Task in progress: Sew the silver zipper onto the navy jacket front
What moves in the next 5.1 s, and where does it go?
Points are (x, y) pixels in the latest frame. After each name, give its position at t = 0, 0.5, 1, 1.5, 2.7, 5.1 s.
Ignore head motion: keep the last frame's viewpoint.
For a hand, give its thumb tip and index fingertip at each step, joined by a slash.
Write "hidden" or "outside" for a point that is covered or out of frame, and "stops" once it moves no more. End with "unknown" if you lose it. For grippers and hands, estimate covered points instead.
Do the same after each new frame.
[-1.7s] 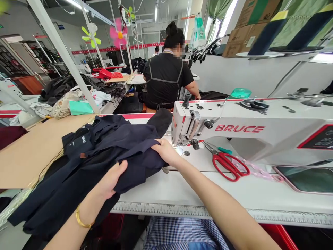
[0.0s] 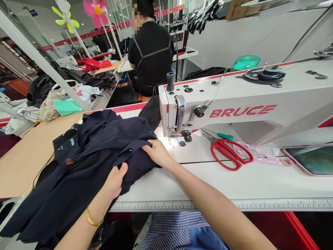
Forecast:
navy jacket: (91, 163) (91, 163) (89, 163) (87, 165) (85, 166) (91, 178)
left hand: (132, 164)/(131, 153) (134, 170)/(134, 166) (132, 162)/(136, 156) (134, 162)/(137, 154) (138, 162)/(142, 157) (77, 186)/(49, 177)
right hand: (143, 145)/(147, 152) (140, 147)/(143, 142) (139, 169)/(140, 171) (143, 170)/(142, 172) (160, 162)/(162, 176) (115, 150)/(118, 129)

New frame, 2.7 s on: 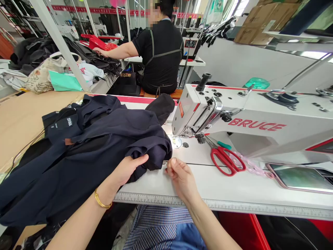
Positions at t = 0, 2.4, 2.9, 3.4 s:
navy jacket: (91, 149) (92, 164) (60, 179) hidden
left hand: (149, 155)/(150, 151) (74, 169)/(41, 155) unknown
right hand: (172, 158)/(171, 171) (124, 138)/(129, 118) (134, 145)/(130, 142) (224, 16)/outside

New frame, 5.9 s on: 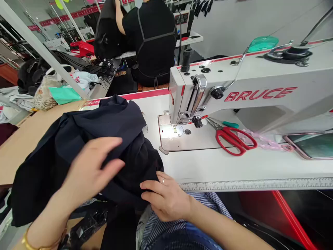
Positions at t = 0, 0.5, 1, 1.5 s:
navy jacket: (88, 146) (93, 144) (86, 149) (84, 140)
right hand: (154, 199)/(144, 197) (156, 177)/(152, 170) (141, 183)/(154, 185) (138, 166)/(135, 168)

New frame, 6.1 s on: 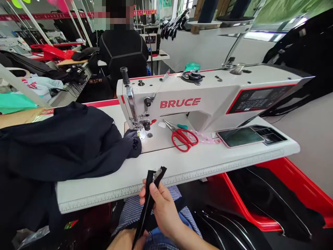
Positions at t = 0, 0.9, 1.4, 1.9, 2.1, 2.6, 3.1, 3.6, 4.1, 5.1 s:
navy jacket: (60, 149) (60, 149) (60, 149) (60, 149) (60, 149) (60, 149) (71, 140) (78, 135) stops
silver zipper with dark fabric strip: (147, 205) hidden hidden (131, 230) (125, 219) (140, 189) (140, 168) (137, 161) (144, 158) (140, 159)

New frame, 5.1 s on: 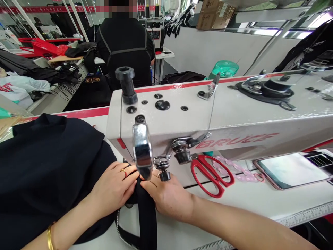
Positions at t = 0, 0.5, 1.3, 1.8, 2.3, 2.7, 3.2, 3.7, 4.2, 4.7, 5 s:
navy jacket: (52, 170) (55, 162) (61, 164) (61, 168) (60, 165) (63, 165) (63, 163) (60, 164) (60, 166) (20, 188) outside
silver zipper with dark fabric strip: (147, 219) (148, 215) (149, 215) (149, 220) (150, 219) (149, 216) (148, 214) (148, 214) (148, 215) (147, 227) outside
left hand: (134, 179)/(140, 174) (137, 172)/(135, 176) unknown
right hand: (151, 187)/(146, 189) (154, 184)/(147, 184) (154, 183)/(149, 185) (154, 183)/(151, 188) (155, 182)/(149, 185) (157, 182)/(151, 187) (155, 181)/(151, 185) (155, 179)/(151, 183) (153, 178)/(151, 180) (150, 177)/(152, 180) (134, 209)/(135, 202)

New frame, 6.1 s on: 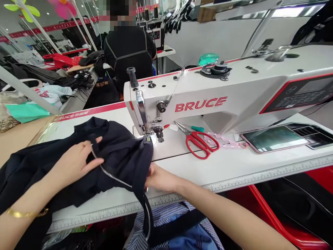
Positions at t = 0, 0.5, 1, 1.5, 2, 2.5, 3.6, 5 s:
navy jacket: (78, 167) (76, 164) (84, 162) (89, 153) (95, 147) (98, 141) (114, 147) (100, 148)
silver zipper with dark fabric strip: (143, 198) (142, 199) (154, 204) (158, 194) (153, 180) (148, 174) (154, 170) (157, 177)
right hand: (138, 185)/(138, 184) (130, 179)/(131, 181) (146, 208)/(144, 212) (152, 203)/(147, 209) (153, 192)/(140, 201) (156, 161)/(150, 154) (155, 152)/(156, 155) (156, 157)/(155, 160)

